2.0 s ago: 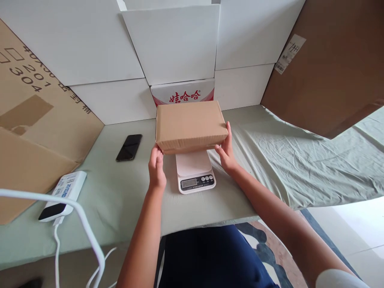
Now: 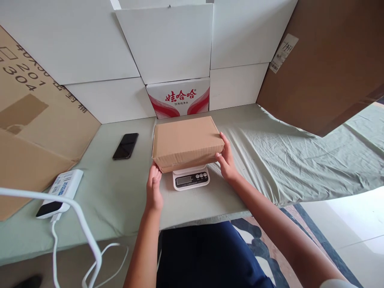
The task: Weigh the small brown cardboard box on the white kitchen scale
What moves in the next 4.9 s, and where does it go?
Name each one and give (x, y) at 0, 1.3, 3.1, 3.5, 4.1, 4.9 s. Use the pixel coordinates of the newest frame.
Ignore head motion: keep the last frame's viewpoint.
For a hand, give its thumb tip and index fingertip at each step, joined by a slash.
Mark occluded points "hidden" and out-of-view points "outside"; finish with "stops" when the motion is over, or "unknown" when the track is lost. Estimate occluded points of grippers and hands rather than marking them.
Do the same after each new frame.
small brown cardboard box: (187, 143) (185, 132) (181, 120) (185, 139) (184, 142) (183, 143)
left hand: (154, 176)/(158, 158) (150, 163)/(154, 146) (159, 142)/(159, 132) (149, 174)/(155, 158) (145, 177)/(153, 161) (142, 177)/(152, 161)
right hand: (216, 153)/(218, 133) (217, 142)/(219, 121) (204, 130)/(208, 114) (214, 156)/(219, 133) (215, 155)/(216, 134) (216, 154)/(217, 134)

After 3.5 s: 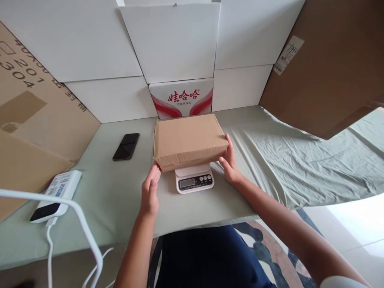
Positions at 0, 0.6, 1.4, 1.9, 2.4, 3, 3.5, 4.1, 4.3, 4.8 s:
small brown cardboard box: (190, 141) (188, 144) (188, 145) (188, 145) (188, 145) (186, 143) (181, 121) (184, 127) stops
left hand: (152, 177)/(158, 159) (148, 180)/(156, 163) (145, 180)/(155, 163) (146, 179)/(156, 164) (144, 180)/(154, 163) (144, 175)/(154, 159) unknown
right hand: (219, 159)/(225, 135) (221, 158)/(222, 136) (222, 157)/(222, 136) (223, 156)/(223, 136) (224, 156)/(223, 135) (223, 155)/(221, 133) (203, 131)/(207, 114) (217, 125)/(223, 116) (215, 126)/(218, 117) (210, 127)/(208, 119)

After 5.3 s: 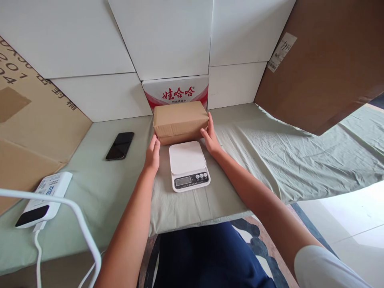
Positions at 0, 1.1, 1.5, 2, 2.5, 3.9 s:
small brown cardboard box: (180, 122) (184, 142) (184, 142) (184, 142) (184, 142) (180, 125)
left hand: (156, 139)/(158, 129) (151, 183)/(153, 161) (145, 183)/(145, 159) (143, 182)/(144, 158) (144, 182)/(150, 160) (142, 138)/(148, 132)
right hand: (201, 128)/(208, 110) (217, 156)/(220, 134) (224, 153)/(229, 130) (222, 152)/(224, 131) (219, 154)/(220, 133) (203, 129)/(206, 117)

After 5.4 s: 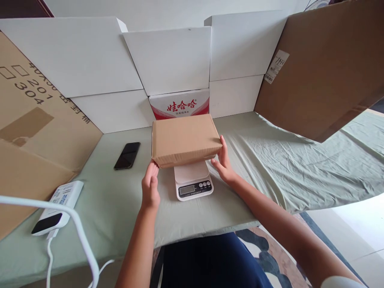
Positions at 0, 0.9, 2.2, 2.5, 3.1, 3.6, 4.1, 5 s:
small brown cardboard box: (185, 140) (189, 152) (183, 124) (183, 134) stops
left hand: (153, 175)/(157, 157) (155, 189)/(159, 170) (140, 141)/(157, 135) (145, 144)/(161, 144) (149, 144)/(160, 143) (162, 154)/(156, 142) (148, 143)/(148, 146) (154, 149)/(145, 158)
right hand: (211, 159)/(219, 136) (218, 165)/(221, 143) (212, 130)/(210, 113) (205, 138)/(204, 125) (204, 138)/(207, 125) (203, 139)/(207, 126) (213, 134)/(220, 141) (211, 139)/(222, 143)

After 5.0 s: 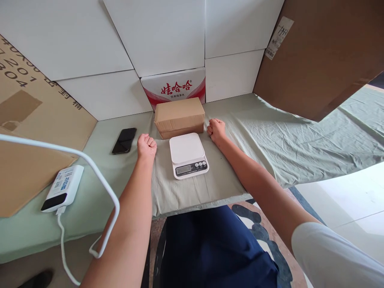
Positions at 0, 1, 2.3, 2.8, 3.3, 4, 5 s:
small brown cardboard box: (179, 118) (179, 118) (179, 118) (177, 117) (172, 109) (174, 134) (182, 131)
left hand: (150, 133)/(141, 142) (151, 132)/(142, 140) (150, 130)/(145, 127) (162, 129)/(157, 127) (156, 129)/(148, 127) (159, 163)/(143, 151) (164, 156)/(152, 142)
right hand: (207, 121)/(218, 125) (208, 116)/(219, 123) (212, 112)/(211, 119) (193, 125)/(198, 111) (192, 131)/(200, 106) (205, 156)/(209, 128) (213, 135)/(211, 117)

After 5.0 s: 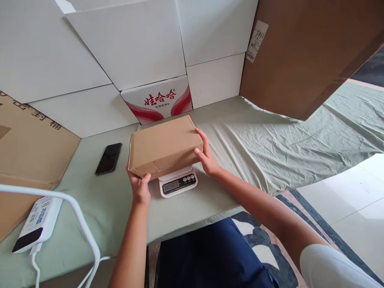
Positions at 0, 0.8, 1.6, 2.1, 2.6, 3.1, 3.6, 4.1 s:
small brown cardboard box: (164, 147) (164, 148) (164, 148) (164, 139) (161, 128) (164, 130) (162, 130) (162, 137)
left hand: (149, 173)/(136, 159) (148, 174)/(135, 159) (126, 181)/(127, 163) (133, 168)/(136, 155) (138, 144)/(142, 141) (125, 146)/(135, 140) (134, 144)/(142, 139) (131, 174)/(137, 157)
right hand: (195, 150)/(193, 129) (193, 150)/(193, 130) (200, 147)/(199, 129) (194, 140)/(195, 121) (182, 128)/(183, 116) (188, 127)/(187, 121) (181, 134)/(182, 120) (187, 152)/(194, 128)

